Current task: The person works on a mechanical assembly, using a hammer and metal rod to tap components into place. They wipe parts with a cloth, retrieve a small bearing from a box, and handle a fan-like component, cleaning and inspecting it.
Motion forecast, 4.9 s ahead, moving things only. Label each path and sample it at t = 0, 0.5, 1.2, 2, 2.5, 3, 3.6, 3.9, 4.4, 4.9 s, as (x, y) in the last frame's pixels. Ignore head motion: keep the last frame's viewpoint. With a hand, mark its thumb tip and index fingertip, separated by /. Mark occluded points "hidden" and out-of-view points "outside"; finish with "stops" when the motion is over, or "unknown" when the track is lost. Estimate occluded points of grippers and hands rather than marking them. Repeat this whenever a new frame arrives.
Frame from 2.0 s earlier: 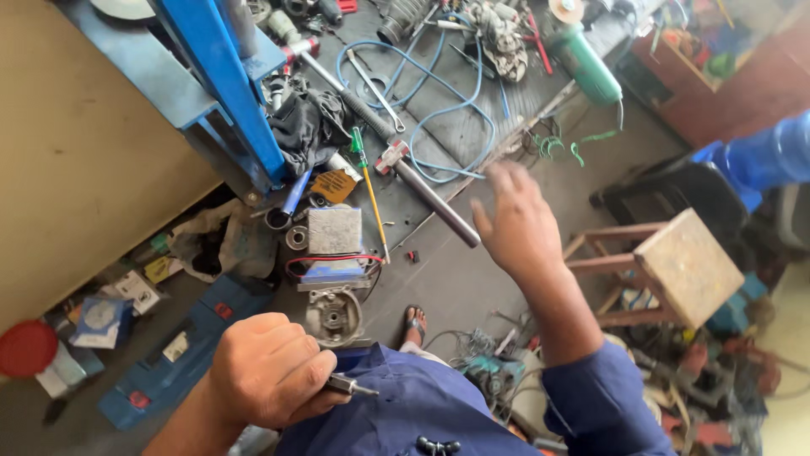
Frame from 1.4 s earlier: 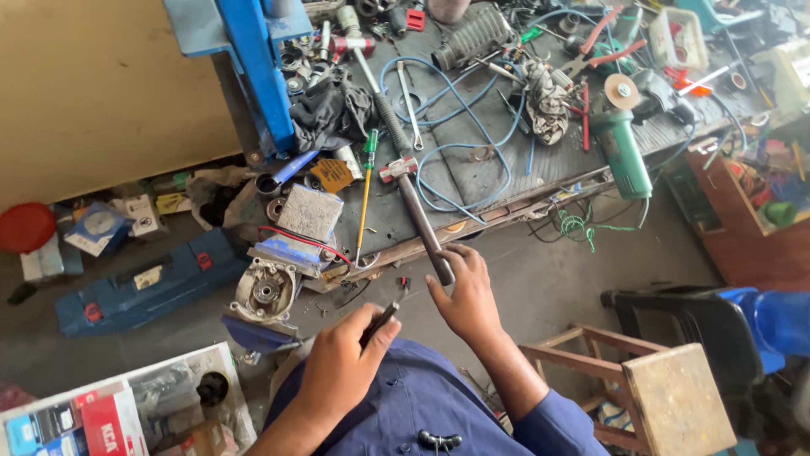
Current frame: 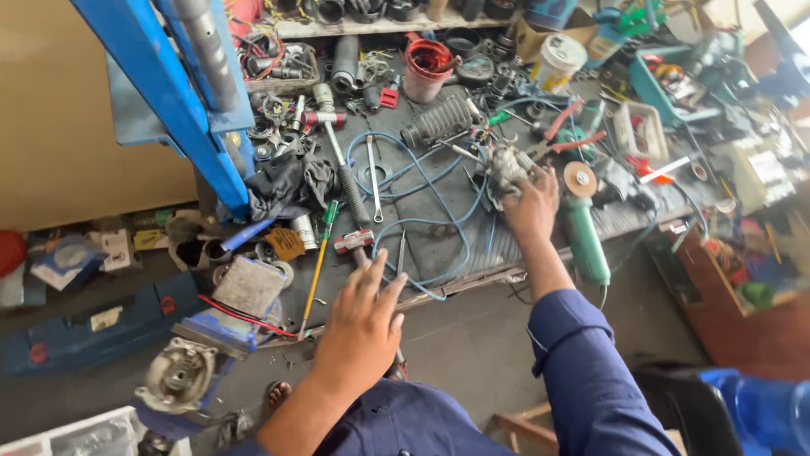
striped dirty cloth: (513, 172) (476, 291) (387, 311) (69, 392) (167, 354) (166, 350) (197, 347) (198, 347) (170, 359) (156, 349)
left hand: (400, 321)/(401, 277) (498, 312)/(499, 296) (389, 330)/(383, 297) outside/(149, 408) (153, 421)/(167, 390) (185, 410)/(201, 381) (207, 336)/(197, 329) (202, 327)/(190, 327) (151, 367)/(147, 357) (209, 366)/(197, 360)
right hand: (504, 187)/(512, 164) (498, 329)/(486, 292) (382, 242)/(369, 271) (267, 389)/(261, 364) (285, 391)/(279, 362) (323, 379)/(320, 357) (302, 369)/(296, 349) (296, 372)/(290, 353) (323, 369)/(319, 350) (314, 370)/(310, 352)

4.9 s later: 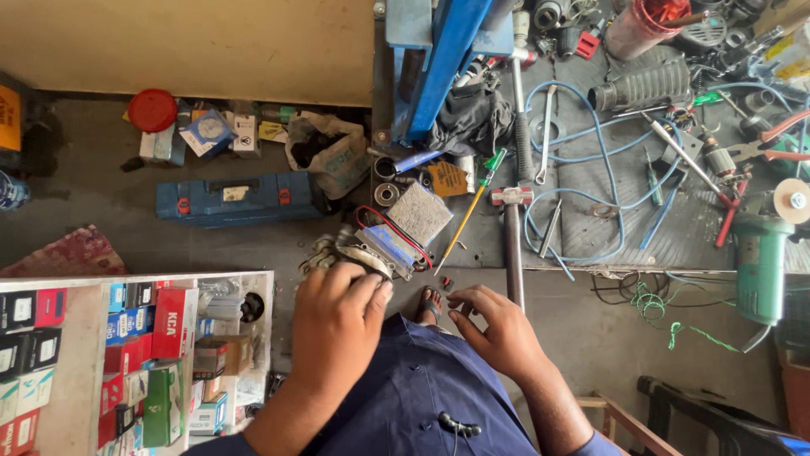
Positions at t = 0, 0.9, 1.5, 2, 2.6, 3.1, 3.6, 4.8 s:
metal punch rod: (551, 228) (551, 228) (551, 228) (551, 228) (551, 228) (551, 228) (551, 228) (267, 360)
striped dirty cloth: (348, 257) (316, 253) (347, 270) (351, 273) (441, 349) (551, 294) (785, 187) (626, 178)
left hand: (391, 289)/(381, 280) (298, 250)/(296, 238) (339, 308)/(334, 306) (328, 286)/(328, 281) (443, 386)/(454, 346) (536, 331)/(534, 327) (540, 293)/(559, 276) (296, 346)/(287, 334)
right hand: (453, 316)/(452, 298) (438, 309)/(436, 291) (432, 312)/(432, 299) (450, 322)/(449, 309) (516, 326)/(440, 288) (568, 280)/(550, 284) (763, 261)/outside (523, 229)/(513, 251)

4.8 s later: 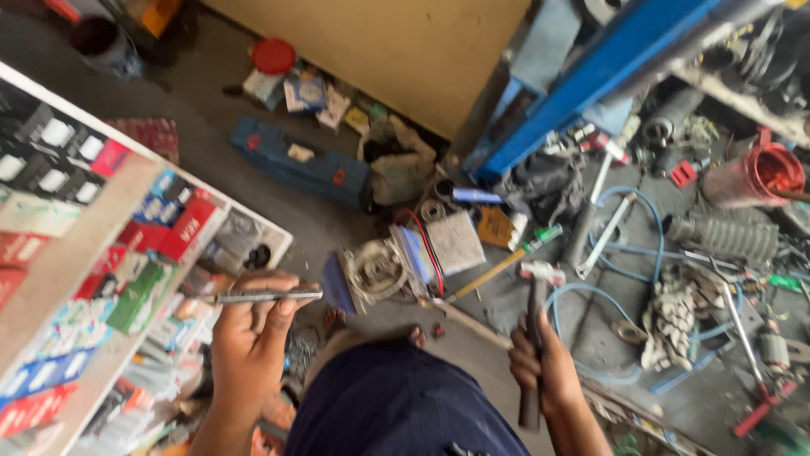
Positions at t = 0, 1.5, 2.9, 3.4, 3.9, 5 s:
red-headed hammer: (535, 329) (465, 315) (502, 330) (637, 351) (534, 343) (400, 310)
metal punch rod: (259, 296) (372, 272) (370, 259) (317, 230) (339, 271) (368, 253)
left hand: (289, 299)/(288, 284) (364, 285)/(372, 268) (365, 291)/(370, 276) (339, 239)/(342, 232) (349, 282)/(351, 262) (344, 276)/(353, 266)
right hand: (545, 313)/(525, 328) (473, 379)/(511, 313) (477, 359)/(502, 326) (620, 417)/(598, 349) (536, 376)/(524, 338) (428, 369)/(443, 312)

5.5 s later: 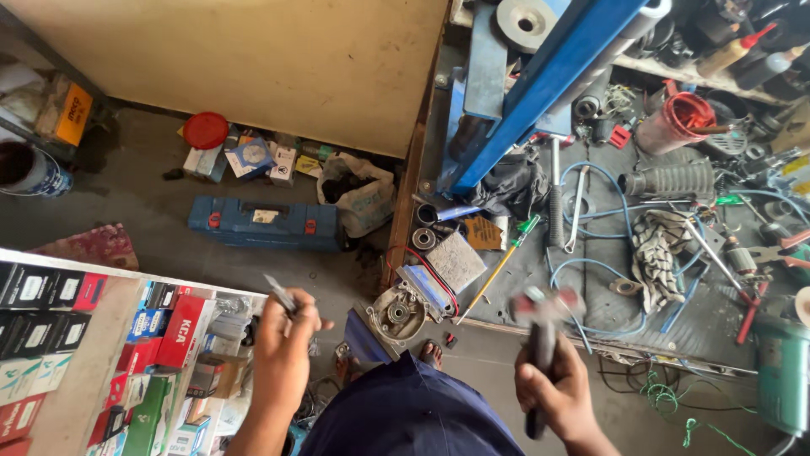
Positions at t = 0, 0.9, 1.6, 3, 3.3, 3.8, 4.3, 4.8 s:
red-headed hammer: (543, 339) (508, 383) (539, 317) (480, 315) (568, 280) (479, 316) (565, 320) (584, 272)
metal punch rod: (283, 296) (379, 270) (419, 294) (420, 295) (417, 281) (423, 291) (426, 301) (397, 271)
left hand: (313, 303)/(314, 299) (399, 303)/(383, 292) (401, 305)/(419, 286) (420, 293)/(422, 272) (418, 286)/(415, 266) (419, 296)/(430, 275) (416, 295)/(422, 280) (411, 275)/(406, 265)
right hand: (525, 366)/(531, 353) (483, 397)/(484, 393) (544, 354)/(536, 341) (521, 356)/(514, 306) (589, 339)/(600, 277) (514, 352)/(513, 297) (556, 334)/(557, 289) (596, 328)/(584, 278)

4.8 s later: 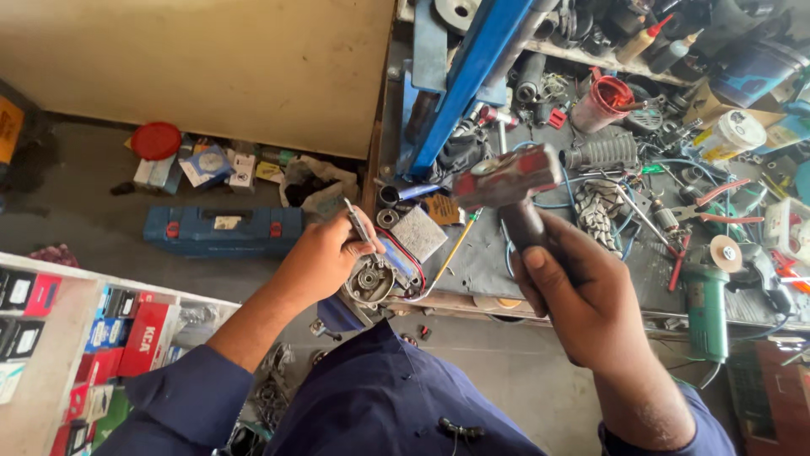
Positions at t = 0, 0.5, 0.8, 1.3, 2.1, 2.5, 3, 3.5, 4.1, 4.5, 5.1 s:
red-headed hammer: (519, 209) (525, 215) (490, 226) (528, 304) (552, 223) (541, 229) stops
metal punch rod: (359, 228) (389, 255) (388, 256) (332, 215) (549, 231) (540, 231) (529, 230) stops
metal gear housing: (370, 280) (370, 280) (370, 280) (370, 280) (370, 280) (370, 280) (362, 275) (360, 273) (457, 253) (454, 260) (366, 258)
metal vise handle: hidden hidden hidden hidden hidden hidden (312, 328) (329, 357) (295, 343) hidden hidden
left hand: (374, 242)/(369, 233) (377, 258)/(390, 238) (379, 259)/(392, 241) (349, 227)/(346, 219) (534, 264)/(532, 240) (397, 364)/(384, 346) (310, 305)/(320, 299) (288, 401)/(362, 344) (304, 321)/(293, 313) (472, 302)/(427, 230) (392, 300)/(376, 224)
right hand: (534, 259)/(523, 221) (526, 251)/(520, 216) (501, 264)/(491, 231) (526, 311)/(519, 309) (526, 272)/(536, 236) (452, 293)/(459, 239) (374, 308)/(331, 241) (377, 300)/(337, 254) (501, 248)/(454, 237) (498, 261)/(432, 246) (445, 303)/(404, 291)

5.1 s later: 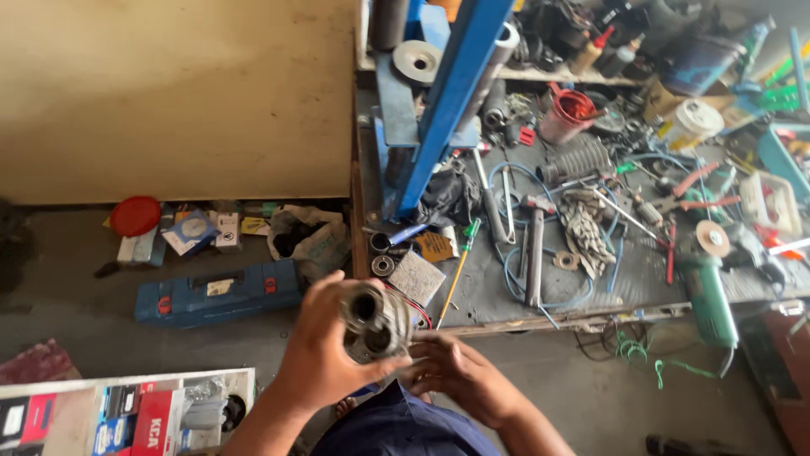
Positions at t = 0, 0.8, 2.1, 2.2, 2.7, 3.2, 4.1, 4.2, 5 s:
metal gear housing: (373, 322) (380, 329) (488, 278) stops
small bearing: hidden hidden hidden hidden (376, 396) (376, 396) (378, 427) (386, 440) (462, 390)
left hand: (406, 359)/(377, 286) (391, 372)/(387, 302) (444, 297)/(439, 258) (397, 292)/(385, 259) outside outside outside outside (466, 425)/(437, 401)
right hand: (458, 347)/(414, 338) (418, 349)/(399, 352) (507, 434)/(511, 430) (498, 420)/(501, 414) (440, 428)/(439, 421) (376, 455)/(372, 435) outside/(336, 452) outside (496, 435)/(476, 426)

